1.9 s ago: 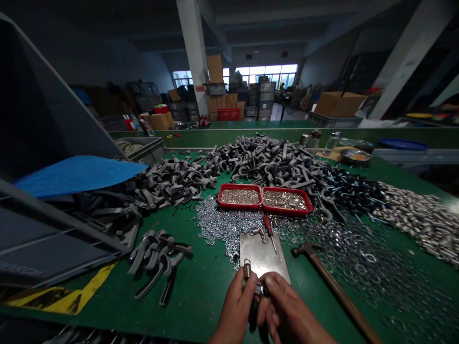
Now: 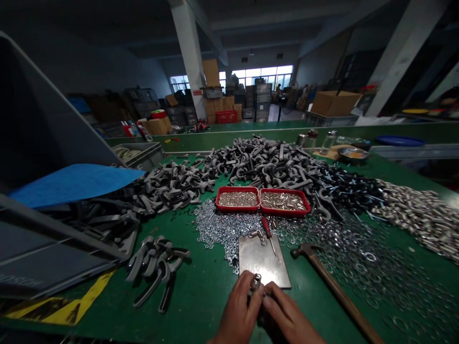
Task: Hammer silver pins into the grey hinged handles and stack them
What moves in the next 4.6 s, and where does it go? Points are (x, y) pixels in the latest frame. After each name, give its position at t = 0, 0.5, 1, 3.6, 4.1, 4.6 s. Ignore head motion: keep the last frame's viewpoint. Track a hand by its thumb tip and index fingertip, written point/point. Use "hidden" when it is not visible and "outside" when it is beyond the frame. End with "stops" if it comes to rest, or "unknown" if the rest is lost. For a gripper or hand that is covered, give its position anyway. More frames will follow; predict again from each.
grey handle half with black knob and spring: (256, 293) (259, 302) (258, 306) (252, 258) stops
claw hammer with wooden handle: (330, 282) (330, 282) (330, 282) (323, 270) (320, 272) hidden
left hand: (258, 287)/(262, 290) (257, 289)/(260, 287) (255, 295)/(258, 299) (260, 204)/(262, 204) (265, 313)/(276, 311) (251, 250)/(253, 253)
right hand: (263, 298)/(257, 306) (260, 310)/(257, 304) (259, 316)/(254, 316) (328, 280)/(312, 266) unknown

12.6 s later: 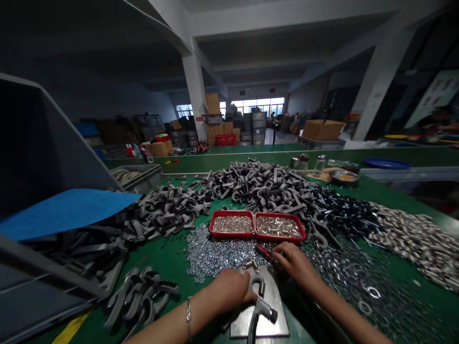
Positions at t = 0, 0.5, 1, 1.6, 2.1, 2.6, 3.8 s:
grey handle half with black knob and spring: hidden (258, 305) (258, 305) (258, 305) (257, 305) (258, 307) (268, 312)
grey hooked handle half: hidden (248, 292) (248, 292) (248, 292) (248, 282) (250, 281) (261, 280)
right hand: (273, 254)/(271, 255) (270, 221)/(265, 222) (275, 235)/(273, 236) (270, 272)/(272, 279) (262, 269)/(264, 276) (262, 277)/(260, 283) (307, 298)/(301, 286)

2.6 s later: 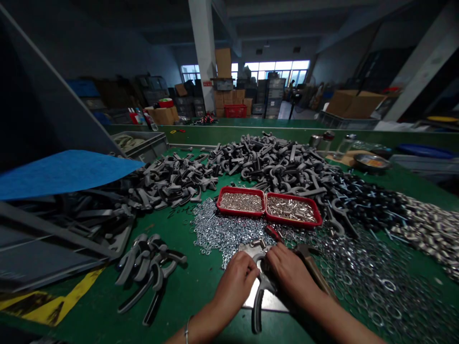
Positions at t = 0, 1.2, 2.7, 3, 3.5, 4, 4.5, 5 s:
grey handle half with black knob and spring: (263, 284) (273, 289) (256, 274) (257, 275) stops
grey hooked handle half: (256, 260) (268, 260) (271, 276) (272, 276) (273, 283) stops
claw hammer with wooden handle: (318, 277) (322, 280) (333, 281) stops
red-handled screwdriver: (275, 235) (275, 235) (268, 230) (291, 238) (283, 253) (283, 257) (285, 258) (286, 260)
left hand: (255, 268)/(255, 274) (265, 297)/(273, 278) (259, 291)/(257, 266) stops
right hand: (271, 259)/(267, 264) (321, 288)/(314, 273) (270, 232)/(270, 232) (281, 236)/(281, 238) (280, 249)/(279, 253) (276, 256)/(277, 256) stops

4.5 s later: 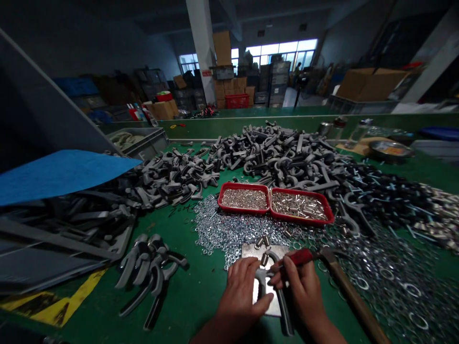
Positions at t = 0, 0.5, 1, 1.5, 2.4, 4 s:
red-handled screwdriver: (293, 261) (294, 263) (287, 253) (292, 259) (306, 238) (274, 254)
left hand: (264, 296)/(262, 265) (264, 294)/(262, 265) (267, 299)/(263, 264) (266, 297)/(264, 264) (266, 298)/(264, 266) (257, 308)/(259, 277)
right hand: (285, 260)/(285, 259) (286, 262)/(285, 261) (289, 247)/(286, 254) (285, 257)/(285, 255) (301, 237)/(289, 245) (267, 260)/(266, 258)

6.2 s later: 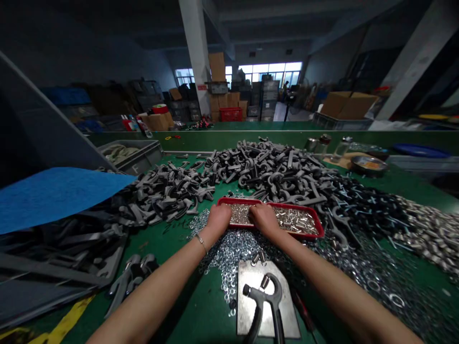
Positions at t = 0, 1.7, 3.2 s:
grey handle half with black knob and spring: (259, 300) (259, 300) (257, 319)
left hand: (233, 216)/(230, 210) (223, 300)/(224, 293) (265, 298)/(262, 299)
right hand: (249, 218)/(251, 213) (298, 307)/(300, 312) (287, 324)/(268, 304)

